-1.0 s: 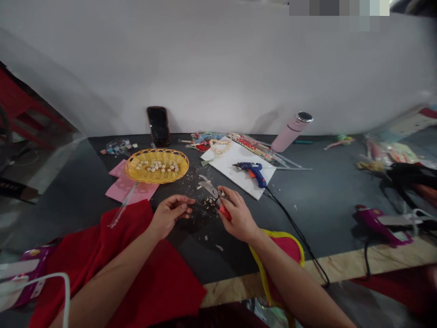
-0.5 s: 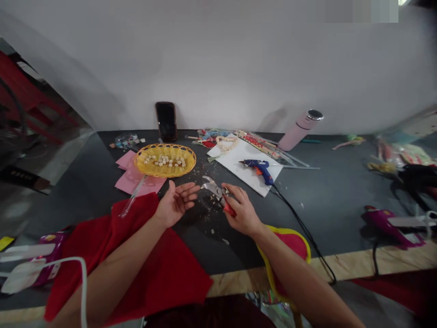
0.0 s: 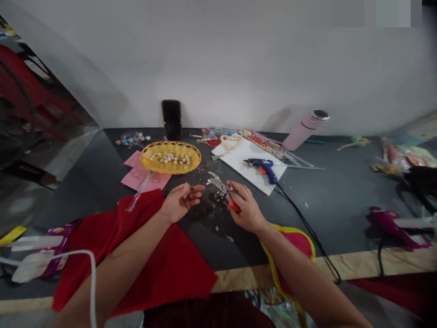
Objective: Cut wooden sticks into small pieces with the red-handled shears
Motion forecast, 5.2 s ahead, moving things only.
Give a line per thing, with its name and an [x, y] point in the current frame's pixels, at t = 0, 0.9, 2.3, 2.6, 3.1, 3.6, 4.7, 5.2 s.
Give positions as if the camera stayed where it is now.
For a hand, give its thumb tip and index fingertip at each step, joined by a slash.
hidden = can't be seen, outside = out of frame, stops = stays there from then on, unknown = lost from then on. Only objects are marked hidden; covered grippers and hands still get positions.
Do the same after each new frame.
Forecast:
red-handled shears: [227, 194] [219, 201] stops
left hand: [190, 186]/[192, 191] [203, 197]/[203, 194] stops
right hand: [231, 204]/[224, 195] [229, 212]/[219, 205] stops

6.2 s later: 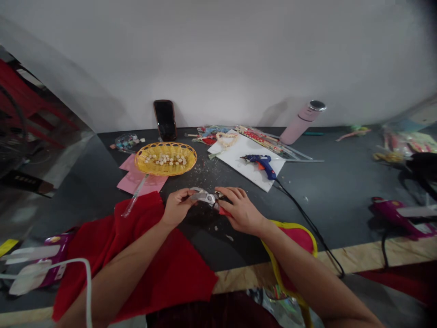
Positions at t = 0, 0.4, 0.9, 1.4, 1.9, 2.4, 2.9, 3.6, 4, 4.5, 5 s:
red-handled shears: [217, 201] [216, 204] [213, 217] [228, 188] [243, 174] [241, 176] [244, 181] stops
small pale wooden piece: hidden hidden [190, 191] [194, 190] [193, 187] [194, 188] [196, 188] [194, 187] [196, 188] [201, 194] [210, 203]
short thin wooden stick: hidden hidden hidden hidden hidden hidden hidden [202, 138] [219, 179] [222, 193] [215, 200]
left hand: [197, 200]/[200, 197] [197, 200]/[203, 197] [194, 194]/[199, 197] [196, 191]/[200, 192] [196, 190]/[199, 191] [196, 191]/[200, 192] [197, 189]/[201, 191] [196, 188]/[200, 190] [197, 191]/[201, 191] [202, 197]/[203, 191] [212, 206]/[210, 206]
right hand: [228, 212]/[216, 205] [228, 215]/[217, 209] [223, 219]/[216, 217] [230, 197]/[227, 192] [241, 186]/[241, 176] [237, 171]/[233, 167] [207, 144]/[204, 145] [206, 138]/[203, 140] [221, 182]/[219, 179] [226, 192]/[224, 194] [218, 201]/[216, 201]

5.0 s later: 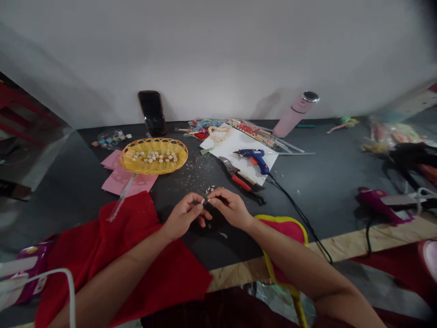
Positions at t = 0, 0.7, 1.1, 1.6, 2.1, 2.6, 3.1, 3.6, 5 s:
small pale wooden piece: [202, 202] [204, 206] [204, 205] [204, 206] [201, 206] [204, 204] [203, 203] [203, 202] [195, 192]
left hand: [204, 205]/[203, 205] [206, 208]/[205, 212] [205, 206]/[204, 211] [204, 209]/[205, 212] [204, 209]/[204, 203] [206, 208]/[205, 209] [204, 206]/[202, 207] [203, 206]/[204, 207] [195, 196]/[196, 194]

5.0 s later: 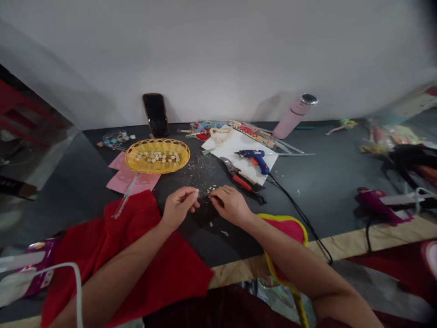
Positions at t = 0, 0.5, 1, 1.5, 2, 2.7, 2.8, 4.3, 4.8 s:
red-handled shears: [240, 178] [240, 178] [240, 177] [250, 161] [215, 191] [210, 196] [210, 196] [210, 200] [212, 200]
small pale wooden piece: [197, 190] [193, 187] [195, 188] [196, 188] [188, 182] [187, 185] [188, 185] hidden hidden
left hand: [197, 194]/[198, 193] [194, 191]/[195, 189] [195, 191]/[196, 191] [195, 192]/[197, 192] [189, 186]/[190, 185] [190, 188]/[191, 188] [191, 188]/[192, 189] [192, 190]/[193, 192] [194, 194]/[195, 194]
right hand: [213, 198]/[211, 199] [214, 197]/[207, 194] [239, 186]/[242, 181] [251, 169]/[245, 168] [225, 201]/[215, 194] [220, 205]/[211, 200] [220, 205]/[211, 200] [223, 209]/[209, 189] [226, 208]/[210, 189]

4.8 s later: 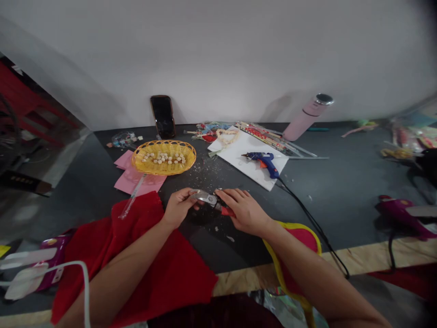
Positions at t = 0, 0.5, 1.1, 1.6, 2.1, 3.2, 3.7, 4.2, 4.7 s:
right hand: [233, 213]/[216, 192] [231, 213]/[215, 192] [232, 213]/[214, 193] [231, 215]/[214, 193] [232, 213]/[215, 192] [232, 213]/[215, 191] [233, 214]/[215, 194] [231, 215]/[215, 193] [230, 212]/[219, 206]

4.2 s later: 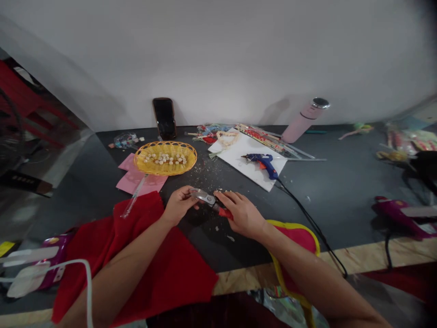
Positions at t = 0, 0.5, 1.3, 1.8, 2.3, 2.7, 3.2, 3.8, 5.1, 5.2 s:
right hand: [231, 214]/[216, 193] [231, 212]/[219, 206] stops

